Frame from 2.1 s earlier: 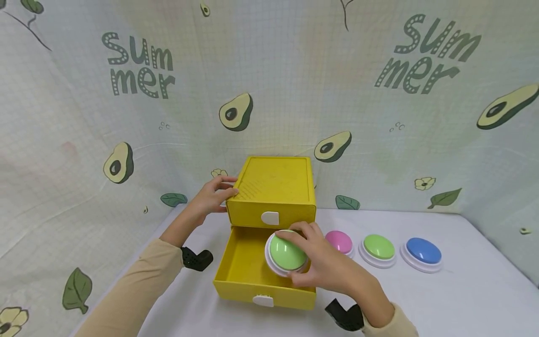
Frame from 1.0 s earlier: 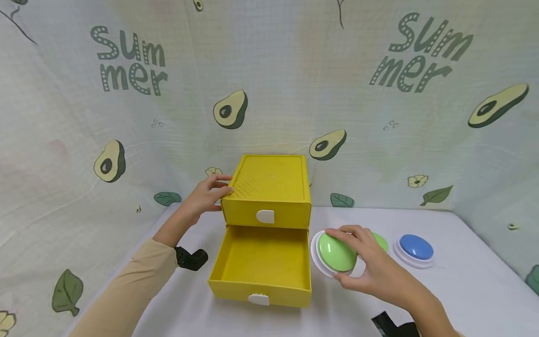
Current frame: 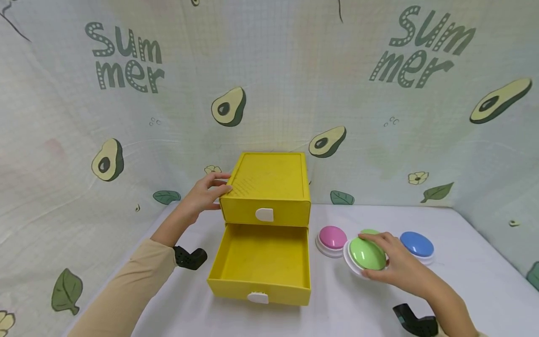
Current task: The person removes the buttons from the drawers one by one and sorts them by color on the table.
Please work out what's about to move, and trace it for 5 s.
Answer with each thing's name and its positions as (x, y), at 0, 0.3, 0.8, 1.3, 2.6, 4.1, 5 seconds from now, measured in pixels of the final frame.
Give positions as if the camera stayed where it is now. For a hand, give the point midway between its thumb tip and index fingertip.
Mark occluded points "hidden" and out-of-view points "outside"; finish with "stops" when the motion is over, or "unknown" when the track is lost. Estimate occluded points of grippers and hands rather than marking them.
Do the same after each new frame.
green push button: (366, 256) (374, 261) (381, 272) (382, 277) (383, 278) stops
right hand: (363, 259) (372, 263) (380, 273) (382, 279) (383, 281) (341, 272) (266, 323)

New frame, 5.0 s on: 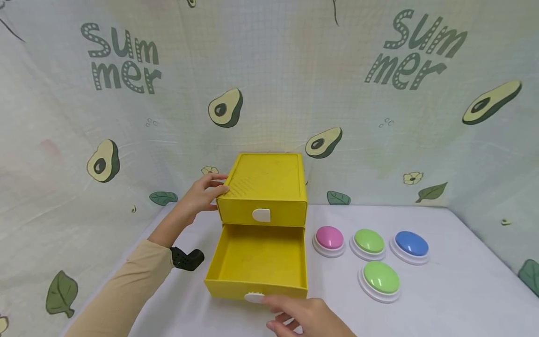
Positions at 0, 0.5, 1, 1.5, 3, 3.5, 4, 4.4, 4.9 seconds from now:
yellow drawer with white handle: (258, 271) (258, 271) (257, 271) (258, 270) (259, 255) (261, 249) (263, 244) (263, 242) (263, 239)
right hand: (263, 322) (252, 314) (256, 305) (257, 307) (263, 279) (265, 270) (268, 258) (268, 253) (268, 247)

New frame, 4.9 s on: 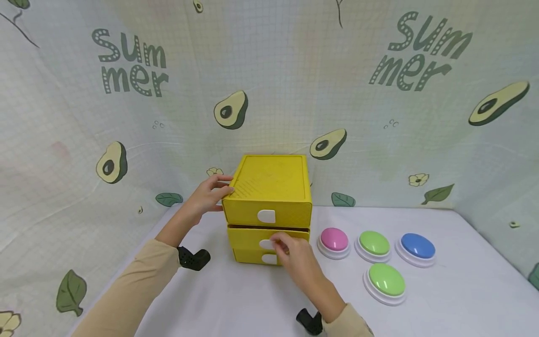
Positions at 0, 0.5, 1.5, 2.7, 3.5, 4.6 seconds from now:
right hand: (272, 247) (272, 245) (272, 243) (277, 253) (275, 264) (275, 262)

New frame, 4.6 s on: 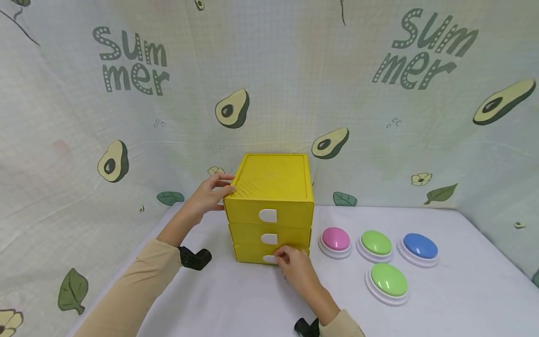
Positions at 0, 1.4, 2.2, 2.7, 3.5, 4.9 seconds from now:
yellow drawer with white handle: (269, 255) (269, 263) (269, 268) (269, 270) (267, 274) (267, 282)
right hand: (277, 262) (276, 277) (274, 288) (273, 293) (273, 300) (270, 321)

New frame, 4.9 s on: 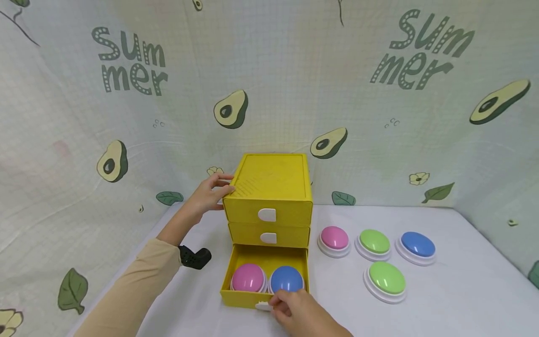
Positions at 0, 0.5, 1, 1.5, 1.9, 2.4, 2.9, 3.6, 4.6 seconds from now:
pink push button: (248, 279) (248, 279) (248, 279) (247, 278) (247, 277) (247, 277) (246, 276) (251, 271) (285, 273)
right hand: (270, 320) (268, 294) (254, 279) (250, 280) (249, 283) (249, 284) (249, 282) (253, 273) (290, 274)

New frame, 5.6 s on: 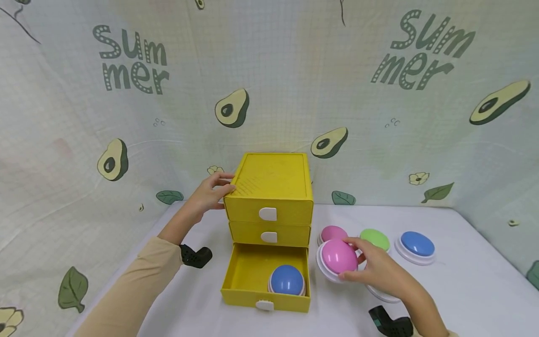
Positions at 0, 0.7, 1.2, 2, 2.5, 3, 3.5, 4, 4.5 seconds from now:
pink push button: (338, 259) (339, 273) stops
right hand: (343, 262) (342, 276) (342, 277) unknown

